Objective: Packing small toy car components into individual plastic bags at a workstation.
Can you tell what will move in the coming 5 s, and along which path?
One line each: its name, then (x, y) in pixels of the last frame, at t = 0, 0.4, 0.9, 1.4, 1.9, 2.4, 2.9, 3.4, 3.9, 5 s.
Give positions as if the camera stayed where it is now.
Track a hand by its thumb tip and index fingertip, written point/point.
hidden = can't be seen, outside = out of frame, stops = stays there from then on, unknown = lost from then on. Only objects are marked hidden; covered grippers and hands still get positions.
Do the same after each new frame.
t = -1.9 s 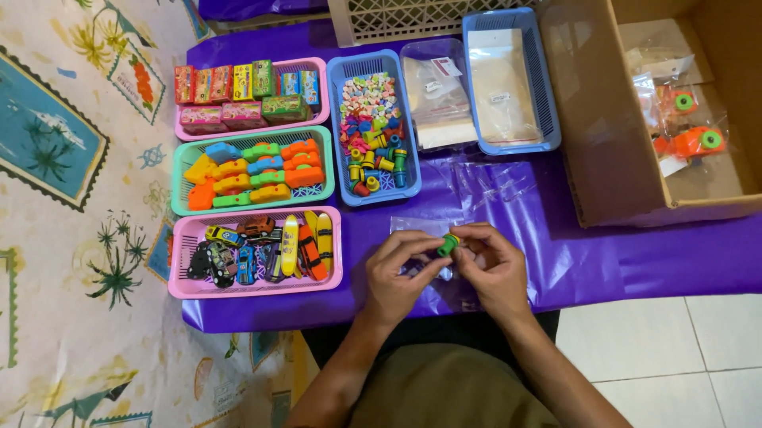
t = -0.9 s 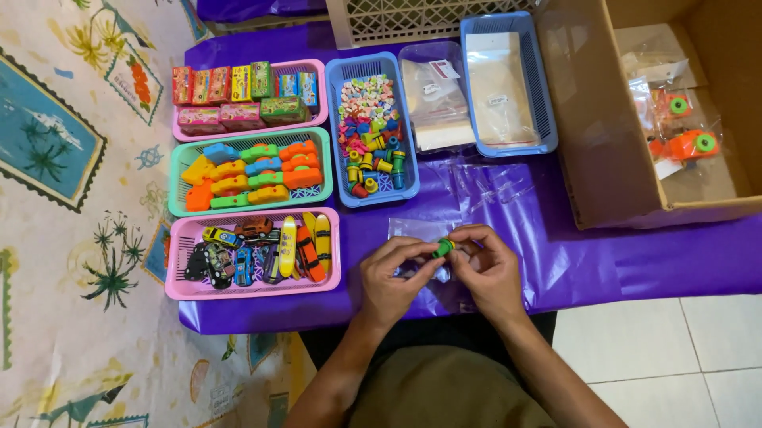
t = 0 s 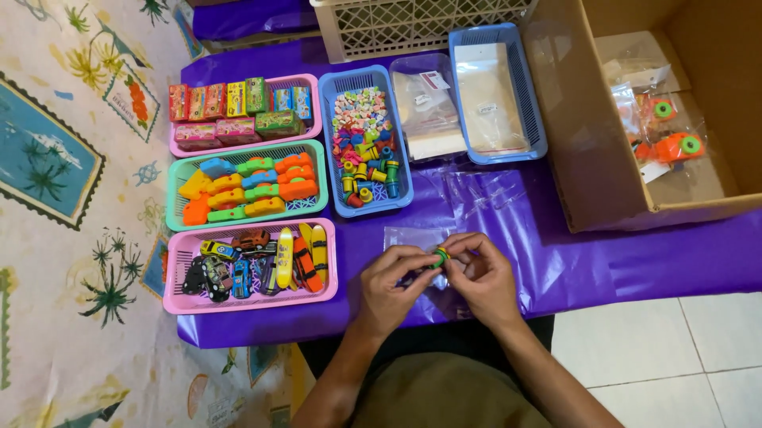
green toy stamp: (438, 259) (438, 259) (439, 257) (436, 261) (425, 261) stops
yellow stamp cap: (443, 252) (444, 253) (443, 255) (438, 260) (429, 259) (428, 264) (430, 262) (453, 252) (454, 254) (448, 263)
right hand: (446, 260)/(450, 247) (445, 262)/(445, 245) (443, 265)/(443, 246) (432, 271)/(442, 246) (428, 265)/(434, 249) (425, 265)/(426, 259) (436, 264)/(435, 254) (458, 255)/(454, 240) (462, 257)/(454, 241) (455, 270)/(451, 248)

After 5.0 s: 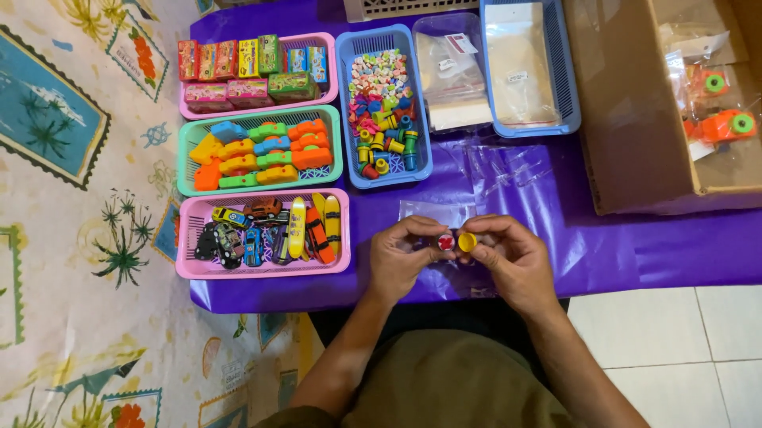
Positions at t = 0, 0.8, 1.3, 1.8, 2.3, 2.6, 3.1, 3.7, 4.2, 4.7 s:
right hand: (473, 249)/(471, 226) (476, 245)/(474, 229) (477, 247)/(473, 230) (476, 248)/(472, 229) (476, 248)/(471, 229) (476, 247)/(473, 228) (471, 246)/(468, 227) (456, 247)/(460, 229) stops

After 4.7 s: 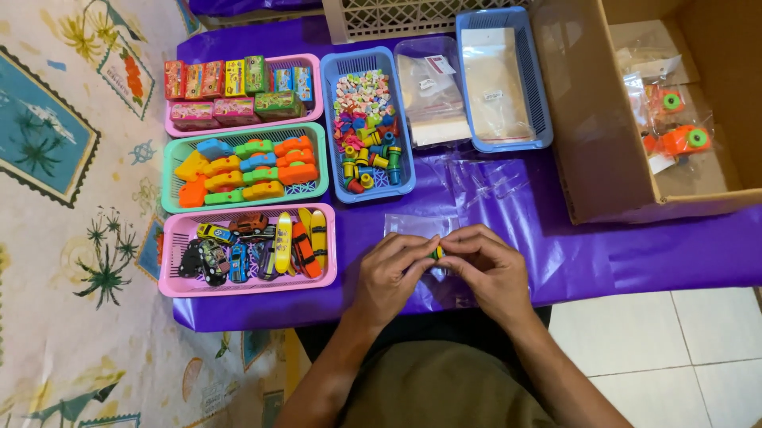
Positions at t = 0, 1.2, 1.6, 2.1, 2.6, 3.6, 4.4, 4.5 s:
green toy stamp: (435, 253) (434, 251) (457, 241) (466, 240) (461, 252) (452, 251) stops
yellow stamp cap: (439, 252) (441, 247) (463, 234) (460, 236) (454, 248) (446, 252) stops
small clear plastic bag: (418, 232) (418, 232) (418, 232) (422, 236) (425, 237) (430, 238) stops
right hand: (436, 259)/(440, 244) (438, 256)/(441, 237) (463, 239)/(463, 223) (460, 242)/(464, 225) (456, 260)/(446, 245) (457, 255)/(450, 245) (444, 264)/(455, 230) (443, 263)/(450, 225)

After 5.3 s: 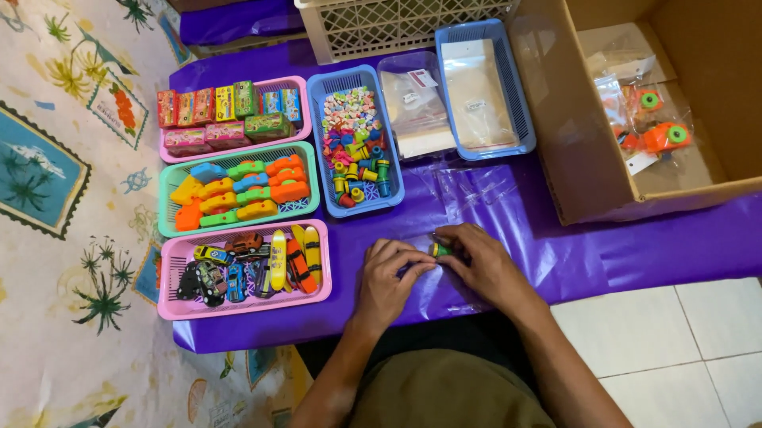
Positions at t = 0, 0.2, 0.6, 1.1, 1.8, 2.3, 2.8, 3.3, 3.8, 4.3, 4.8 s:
green toy stamp: (442, 250) (432, 247) (428, 248) (419, 242) (417, 243) (416, 243) (415, 245) (412, 245) (409, 256) (398, 255) (398, 255)
yellow stamp cap: (435, 250) (426, 244) (420, 246) (412, 244) (410, 246) hidden hidden hidden hidden (399, 263) (399, 263)
small clear plastic bag: (424, 244) (424, 245) (423, 247) (422, 248) (422, 250) (424, 252) (426, 254) (426, 255) (429, 276) (412, 275) (400, 287)
left hand: (434, 265)/(432, 262) (436, 268)/(433, 265) (435, 267)/(432, 264) (437, 272)/(434, 269) (440, 275)/(438, 272) (442, 276)/(438, 273) (444, 279)/(440, 276) (445, 282)/(442, 277) (420, 263)/(419, 241) (415, 267)/(399, 236) (386, 249)/(382, 229)
right hand: (440, 261)/(436, 233) (432, 261)/(434, 237) (431, 260)/(431, 233) (430, 247)/(429, 233) (427, 246)/(427, 242) (427, 246)/(423, 237) (427, 247)/(425, 242) (426, 249)/(427, 247) (423, 251)/(422, 248) (445, 233)/(430, 223) (384, 175)/(378, 171)

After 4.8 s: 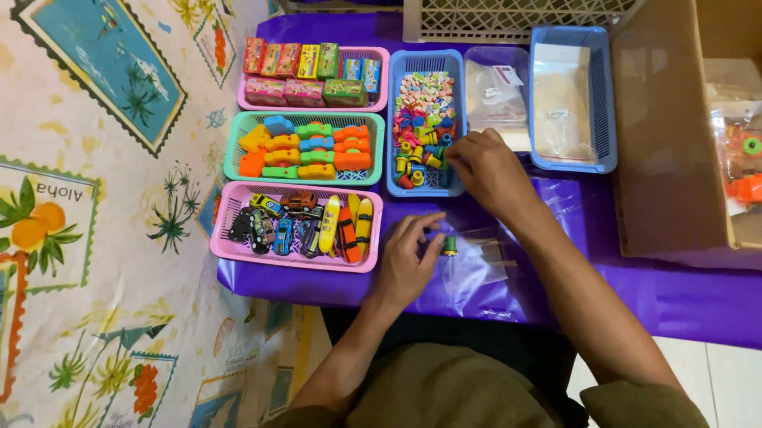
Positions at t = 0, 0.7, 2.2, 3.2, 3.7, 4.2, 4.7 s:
yellow toy stamp: (432, 162) (444, 172) hidden (470, 260) (476, 252) (462, 257) (462, 260)
green stamp cap: hidden (436, 177) hidden hidden (480, 250) (471, 254) (471, 255)
left hand: (442, 235)/(444, 214) (436, 231)/(437, 219) (468, 247)/(475, 239) (471, 254)/(477, 243) (474, 255)/(477, 239) (467, 260)/(469, 243) (468, 263)/(470, 244)
right hand: (453, 162)/(448, 156) (446, 177)/(445, 156) (467, 250)/(477, 247) (475, 250)/(479, 251) (467, 255)/(481, 237) (468, 260)/(466, 247) (474, 261)/(472, 260)

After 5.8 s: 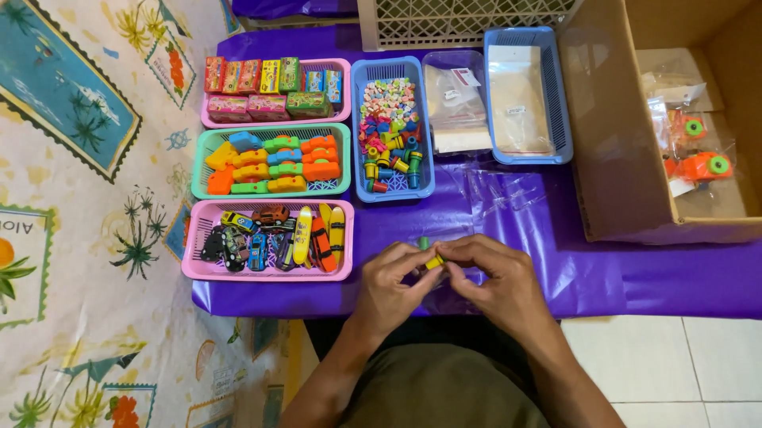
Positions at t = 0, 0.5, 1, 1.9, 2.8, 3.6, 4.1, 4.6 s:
green stamp cap: (441, 258) (448, 252) (449, 254) (454, 251) (453, 253) (469, 254) stops
left hand: (442, 265)/(438, 250) (444, 258)/(444, 240) (444, 260)/(447, 243) (451, 261)/(453, 245) (450, 261)/(449, 243) (436, 257)/(443, 240) (436, 259)/(448, 241) (440, 262)/(449, 242)
right hand: (445, 264)/(438, 258) (447, 261)/(448, 247) (449, 262)/(450, 247) (453, 256)/(456, 241) (455, 251)/(458, 258) (480, 249)/(480, 257) stops

